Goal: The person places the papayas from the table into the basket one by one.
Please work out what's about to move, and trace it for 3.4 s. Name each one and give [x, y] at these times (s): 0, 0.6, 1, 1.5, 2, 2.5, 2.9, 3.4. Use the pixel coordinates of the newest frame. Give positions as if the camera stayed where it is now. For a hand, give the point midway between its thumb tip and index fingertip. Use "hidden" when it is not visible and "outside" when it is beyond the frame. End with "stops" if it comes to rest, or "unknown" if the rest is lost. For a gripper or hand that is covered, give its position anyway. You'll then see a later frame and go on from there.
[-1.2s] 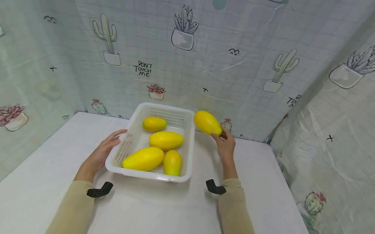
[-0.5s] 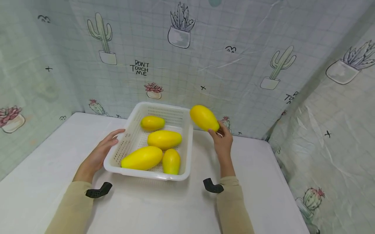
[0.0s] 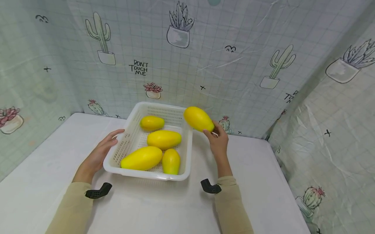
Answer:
yellow papaya with green tip: [199, 120] [194, 120] [192, 120] [186, 120] [174, 133] stops

